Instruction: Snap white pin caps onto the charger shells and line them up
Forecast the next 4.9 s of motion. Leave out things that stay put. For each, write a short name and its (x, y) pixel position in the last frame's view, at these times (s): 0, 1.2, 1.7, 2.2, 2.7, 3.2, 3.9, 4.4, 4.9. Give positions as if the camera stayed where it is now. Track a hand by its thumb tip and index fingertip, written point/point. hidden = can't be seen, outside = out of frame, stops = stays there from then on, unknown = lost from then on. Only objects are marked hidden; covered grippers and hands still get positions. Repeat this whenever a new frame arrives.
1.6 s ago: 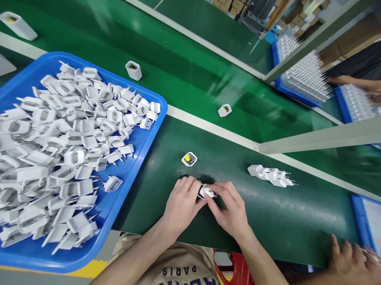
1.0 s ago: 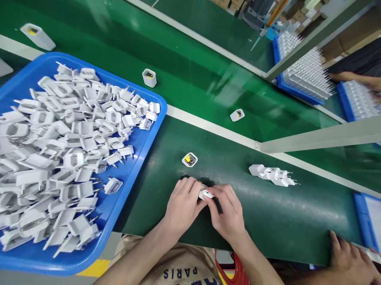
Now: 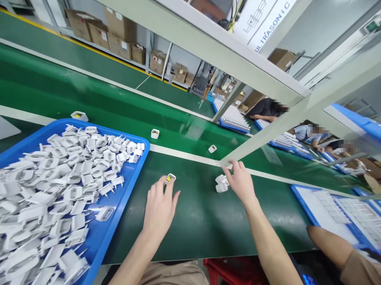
white charger shell: (170, 179) (157, 207) (157, 207) (157, 207) (157, 207) (157, 207) (157, 207) (159, 207) (156, 213)
white charger shell: (213, 149) (213, 149) (213, 149) (182, 197) (185, 203) (189, 202) (188, 196) (212, 186) (212, 186)
white charger shell: (155, 134) (167, 138) (170, 175) stops
white charger shell: (79, 116) (79, 116) (79, 116) (79, 116) (79, 116) (79, 116) (79, 116) (79, 116) (167, 172)
white pin cap: (105, 213) (104, 212) (159, 195) (192, 182) (188, 192) (190, 194) (190, 194) (217, 183) (217, 183)
left hand: (176, 191)/(175, 181) (98, 216)/(103, 218) (151, 199)/(153, 197) (176, 189)/(176, 180) (182, 194)/(184, 190) (182, 194)/(183, 191) (185, 195)/(184, 190) (160, 210)/(159, 199) (164, 217)/(154, 212)
right hand: (220, 164)/(224, 161) (166, 141)/(164, 139) (171, 170)/(162, 169) (188, 180)/(187, 168) (186, 186)/(185, 184) (187, 187)/(186, 186) (188, 187)/(187, 192) (187, 157)/(189, 150) (177, 167)/(178, 162)

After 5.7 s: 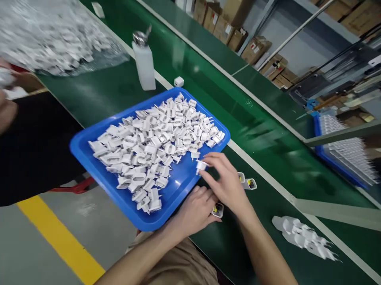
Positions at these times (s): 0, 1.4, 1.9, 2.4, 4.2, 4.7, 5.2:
white charger shell: (240, 177) (240, 177) (240, 177) (240, 177) (220, 208) stops
white charger shell: (179, 82) (179, 82) (179, 82) (179, 82) (179, 82) (206, 119) (232, 153)
white pin cap: (201, 166) (223, 218) (231, 219) (225, 218) hidden hidden hidden
left hand: (219, 217)/(218, 200) (221, 211)/(213, 207) (220, 209)/(216, 196) (214, 210)/(216, 210) (223, 210)/(220, 199) (135, 145)/(127, 147) (219, 214)/(219, 203)
right hand: (201, 170)/(200, 164) (330, 227)/(290, 209) (227, 212)/(229, 211) (226, 211)/(226, 211) (247, 165)/(248, 161) unknown

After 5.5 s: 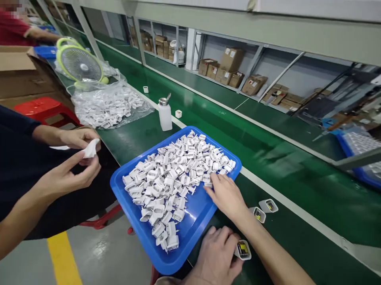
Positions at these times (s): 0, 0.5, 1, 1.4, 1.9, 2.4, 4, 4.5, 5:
white charger shell: (243, 250) (242, 252) (238, 247) (237, 244) (240, 239) (239, 246) hidden outside outside
white charger shell: (257, 215) (257, 215) (257, 215) (257, 215) (257, 215) (257, 215) (257, 215) (249, 229) (248, 237)
white pin cap: hidden (201, 200) (223, 201) (258, 261) (258, 271) (248, 251) hidden outside outside
left hand: (234, 249)/(240, 242) (234, 251)/(242, 245) (236, 250)/(242, 242) (239, 255)/(241, 255) (240, 259)/(244, 252) (239, 253)/(245, 247) (205, 237)/(212, 228) (171, 221)/(185, 220) (277, 278)/(283, 270)
right hand: (208, 184)/(210, 184) (246, 214)/(240, 211) (222, 210)/(222, 202) (263, 271)/(258, 257) (253, 276)/(252, 266) (245, 254)/(246, 252) unknown

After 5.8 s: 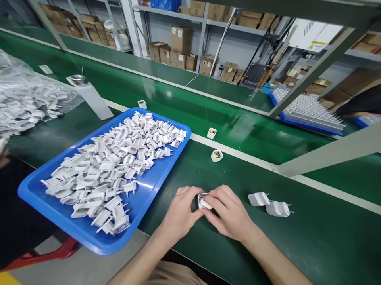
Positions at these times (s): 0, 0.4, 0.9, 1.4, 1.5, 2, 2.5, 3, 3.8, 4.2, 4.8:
white charger shell: (202, 200) (202, 204) (203, 204) (205, 201) (210, 197) (240, 196) stops
white charger shell: (211, 133) (211, 133) (211, 133) (211, 133) (211, 133) (240, 145) (186, 201) (189, 203) (198, 197) (191, 197) (197, 201)
white pin cap: (206, 203) (207, 202) (207, 201) (207, 201) (212, 195) (243, 195) stops
white pin cap: hidden hidden hidden hidden hidden hidden hidden (162, 153) (211, 194) (206, 197) (202, 201)
left hand: (202, 205)/(205, 197) (205, 207)/(205, 198) (207, 208)/(204, 200) (205, 209)/(204, 198) (205, 209)/(203, 191) (201, 203)/(204, 191) (198, 204)/(202, 196) (192, 206)/(200, 197) (197, 204)/(202, 188) (194, 201)/(196, 178) (197, 202)/(200, 191)
right hand: (206, 205)/(202, 202) (206, 201)/(203, 200) (206, 198)/(203, 198) (204, 198)/(206, 205) (213, 196)/(217, 202) (235, 143)/(238, 139) (188, 161)/(181, 153) (158, 157)/(159, 156) (204, 194)/(206, 195) (203, 196)/(203, 197) (200, 200)/(197, 201)

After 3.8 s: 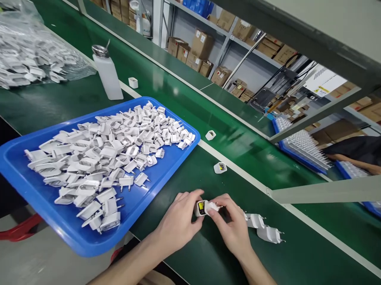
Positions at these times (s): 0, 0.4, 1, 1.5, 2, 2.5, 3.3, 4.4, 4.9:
white charger shell: (201, 208) (192, 206) (196, 211) (196, 214) (208, 206) (225, 205) stops
white charger shell: (210, 135) (210, 135) (210, 135) (210, 135) (210, 135) (243, 164) (193, 212) (192, 212) (192, 227)
white pin cap: (212, 207) (206, 209) (201, 213) (201, 214) (214, 204) (230, 204) stops
white pin cap: hidden hidden hidden hidden hidden hidden (160, 152) (208, 203) (201, 221)
left hand: (196, 214)/(204, 200) (192, 210)/(200, 187) (195, 213)/(202, 202) (196, 214)/(202, 203) (198, 217)/(203, 195) (197, 211)/(201, 197) (193, 215)/(197, 204) (195, 209)/(190, 202) (198, 227)/(183, 228)
right hand: (208, 207)/(209, 208) (206, 209)/(206, 209) (202, 213)/(200, 212) (201, 212)/(199, 213) (214, 206)/(216, 212) (239, 159)/(241, 159) (159, 160)/(156, 158) (210, 208)/(205, 202) (204, 219)/(201, 215)

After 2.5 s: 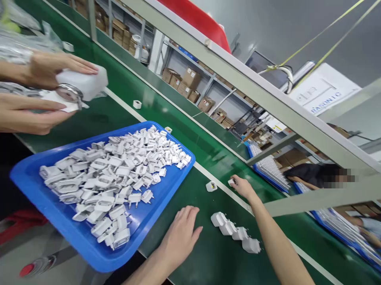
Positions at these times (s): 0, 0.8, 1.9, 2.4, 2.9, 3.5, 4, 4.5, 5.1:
white charger shell: (232, 183) (196, 223) (194, 224) (194, 239) (193, 236) (194, 235) (192, 237) (197, 228) (205, 222)
white charger shell: (168, 130) (168, 130) (168, 130) (168, 130) (168, 130) (168, 130) (168, 130) (168, 130) (228, 188)
white pin cap: hidden (166, 170) (206, 217) (201, 233) (198, 237) (199, 238) (197, 238) (201, 227) (208, 220)
left hand: (197, 224)/(201, 211) (193, 228)/(196, 218) (195, 223)/(190, 217) (198, 239)/(186, 240) (194, 239)/(193, 235) (194, 237)/(194, 230) (195, 239)/(194, 233) (192, 241)/(192, 226) (189, 235)/(191, 229)
right hand: (227, 178)/(229, 179) (164, 178)/(162, 175) (209, 220)/(205, 215) (205, 229)/(203, 225) (201, 236)/(199, 236) (202, 236)/(197, 236) (201, 235)/(198, 240) (205, 228)/(204, 233) (218, 189)/(218, 175)

